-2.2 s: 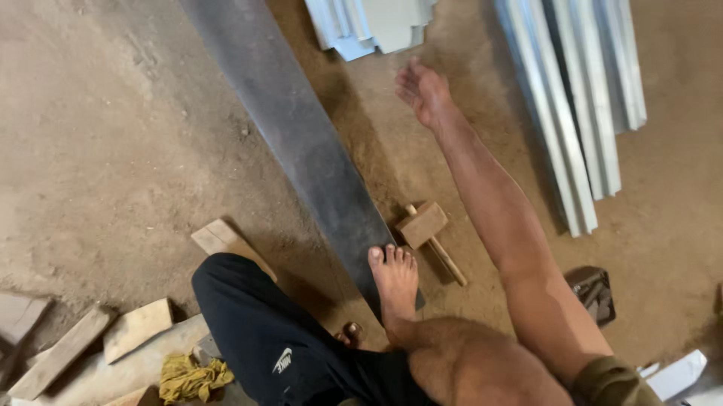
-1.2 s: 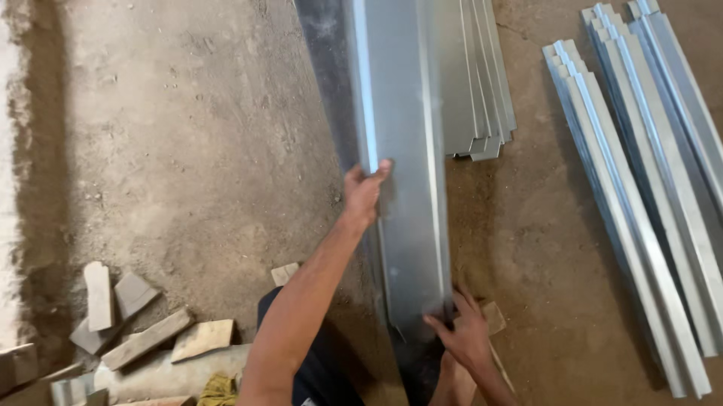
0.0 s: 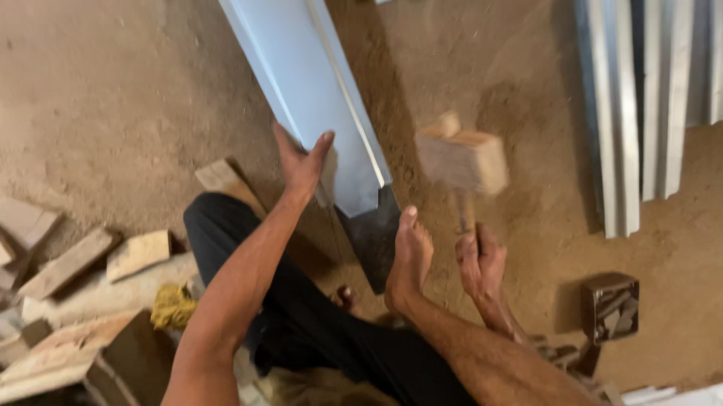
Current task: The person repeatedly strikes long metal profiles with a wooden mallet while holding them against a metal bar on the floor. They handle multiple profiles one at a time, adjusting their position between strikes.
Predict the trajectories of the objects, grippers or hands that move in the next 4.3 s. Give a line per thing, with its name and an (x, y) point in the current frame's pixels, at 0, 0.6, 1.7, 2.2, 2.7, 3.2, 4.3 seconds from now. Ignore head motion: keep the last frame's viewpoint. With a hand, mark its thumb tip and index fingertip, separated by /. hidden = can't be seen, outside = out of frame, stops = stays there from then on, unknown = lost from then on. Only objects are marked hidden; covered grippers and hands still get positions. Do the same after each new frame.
wooden mallet: (462, 165) (464, 173) outside outside outside outside (397, 62)
wide notched sheet-metal profile: (307, 79) (304, 89) (287, 54) (288, 45) (289, 41) (294, 51) (295, 64)
left hand: (329, 130)/(283, 113) (338, 158)/(288, 139) outside outside outside outside (336, 146)/(306, 136)
right hand: (461, 237)/(456, 234) (454, 223)/(453, 232) outside outside outside (415, 59)/(408, 85) (420, 123)/(420, 143)

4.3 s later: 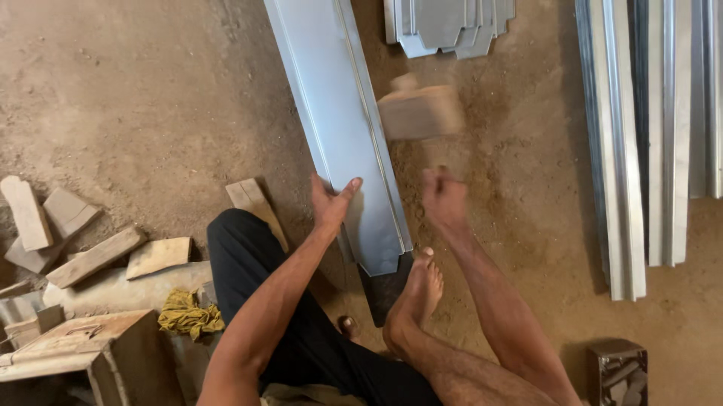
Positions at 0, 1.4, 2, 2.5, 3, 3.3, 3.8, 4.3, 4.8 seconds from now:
wooden mallet: (421, 115) (413, 122) (459, 143) (472, 168) (472, 168) (472, 168) (485, 183) (472, 221) (470, 213)
wide notched sheet-metal profile: (332, 107) (330, 83) (331, 73) (330, 67) (328, 60) (321, 63) (344, 139) (346, 148) (346, 152)
left hand: (359, 181)/(332, 169) (340, 78)/(300, 69) (326, 72)/(307, 81) unknown
right hand: (438, 169)/(436, 187) (437, 173)/(436, 189) (456, 194)/(452, 215) (376, 127)/(407, 80) (350, 176)/(406, 123) (369, 171)/(388, 153) (475, 268)/(476, 265) (464, 274)/(462, 277) (468, 257)/(472, 272)

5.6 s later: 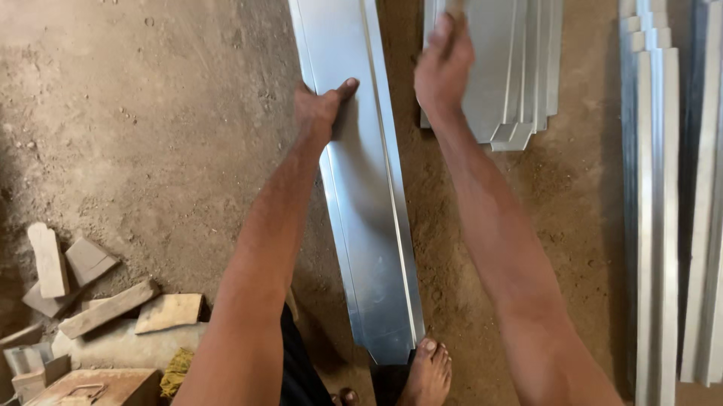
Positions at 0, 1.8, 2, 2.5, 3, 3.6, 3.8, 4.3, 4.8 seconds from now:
wooden mallet: (455, 7) (481, 147) (528, 179) (573, 201) (573, 261) (466, 277) (500, 307) (562, 361) (507, 297)
wide notched sheet-metal profile: (359, 164) (361, 202) (363, 255) (374, 251) (380, 285) (384, 314) (386, 327) (383, 317) (334, 204)
left hand: (357, 86)/(315, 90) (353, 79)/(303, 77) (367, 160)/(308, 144) (383, 248)/(349, 233) (386, 248)/(349, 228) (387, 244)/(347, 223) (387, 242)/(348, 220) (387, 239)/(350, 221) (306, 208)/(306, 220)
right hand: (448, 12)/(436, 16) (473, 214)/(470, 230) (510, 247)/(495, 254) (477, 234)/(466, 237) (479, 286)/(472, 290) (482, 329)/(475, 337) (482, 337)/(479, 351) (487, 360)/(480, 362) (506, 294)/(514, 293)

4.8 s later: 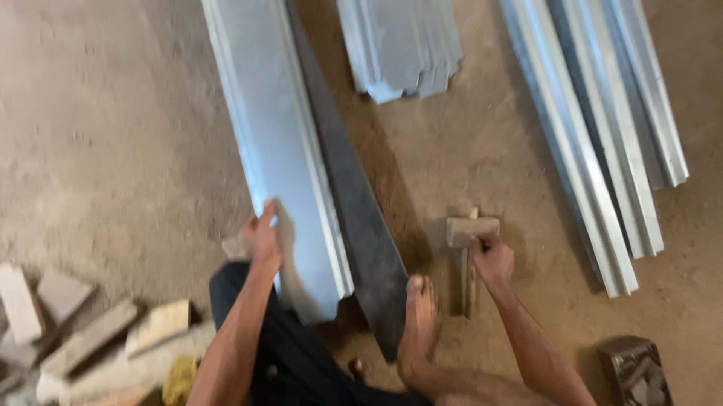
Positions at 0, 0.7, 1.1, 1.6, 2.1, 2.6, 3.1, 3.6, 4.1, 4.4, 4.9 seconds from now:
wooden mallet: (472, 236) (466, 232) (466, 232) (466, 232) (465, 231) (475, 245) (454, 232) (419, 179) outside outside outside
wide notched sheet-metal profile: (275, 141) (239, 107) (218, 87) stops
wide notched sheet-metal profile: (393, 39) outside (433, 89) (276, 88) (298, 115) (328, 169) (328, 172) (309, 131) stops
left hand: (269, 201)/(272, 213) (266, 46)/(259, 64) (361, 71)/(356, 89) (281, 129)/(242, 128) (303, 133)/(270, 126) (351, 217)/(307, 202) (356, 224)/(309, 205) (316, 156)/(264, 144) (286, 73)/(251, 96) stops
right hand: (471, 234)/(479, 233) (416, 66)/(414, 83) (451, 250)/(445, 257) (359, 266)/(386, 221) (462, 272)/(481, 256) (481, 292)/(466, 294) (456, 286)/(461, 299) (430, 218)/(430, 219) outside/(327, 8) outside/(344, 21) (385, 66)/(378, 88)

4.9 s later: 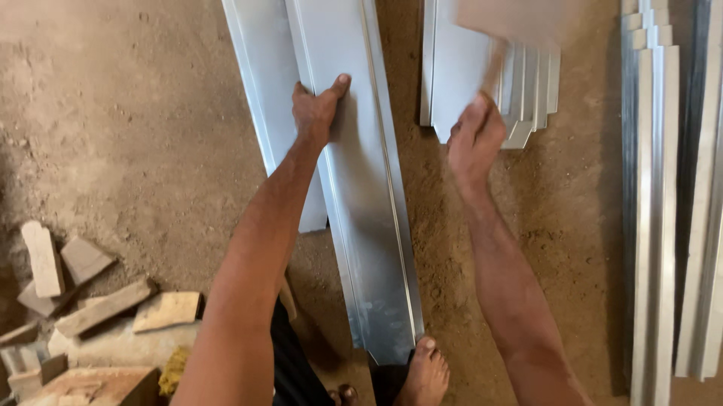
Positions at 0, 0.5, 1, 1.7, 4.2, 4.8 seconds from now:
wooden mallet: (511, 20) (560, 121) (534, 186) (453, 231) (497, 319) (496, 297)
wide notched sheet-metal profile: (357, 164) (358, 167) (362, 178) (362, 204) (351, 164) (367, 176)
left hand: (349, 77)/(302, 88) (349, 76)/(298, 84) (352, 72)/(299, 80) (380, 261)/(338, 238) unknown
right hand: (466, 100)/(449, 119) (475, 189)/(460, 199) (495, 246)/(481, 254) (469, 279)/(463, 282) (382, 261)/(428, 232) (479, 323)/(508, 320)

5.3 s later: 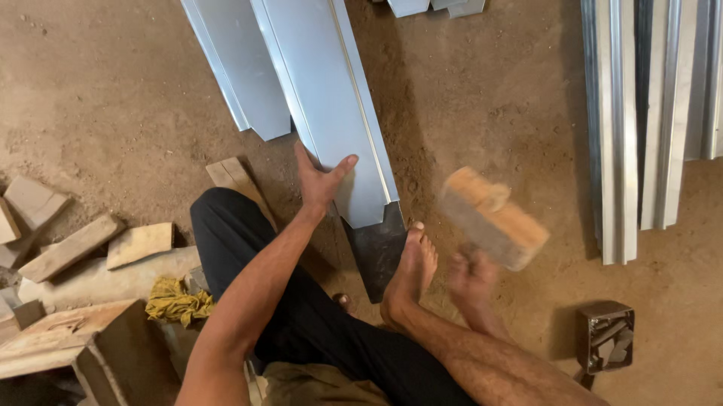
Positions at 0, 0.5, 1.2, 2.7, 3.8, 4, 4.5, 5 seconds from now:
wooden mallet: (493, 220) (471, 176) outside outside outside (446, 13) (425, 106) (567, 78)
wide notched sheet-metal profile: (323, 88) (327, 98) (314, 51) (317, 65) (321, 68) (322, 69) (325, 78) (326, 96)
left hand: (353, 158)/(310, 136) (359, 172)/(316, 150) outside outside/(260, 5) outside outside outside (358, 178)/(325, 167)
right hand: (461, 243)/(464, 240) (459, 231)/(464, 242) outside/(417, 6) outside (435, 83)/(421, 100) (448, 108)/(438, 136) (438, 164)/(440, 185) (477, 159)/(461, 163)

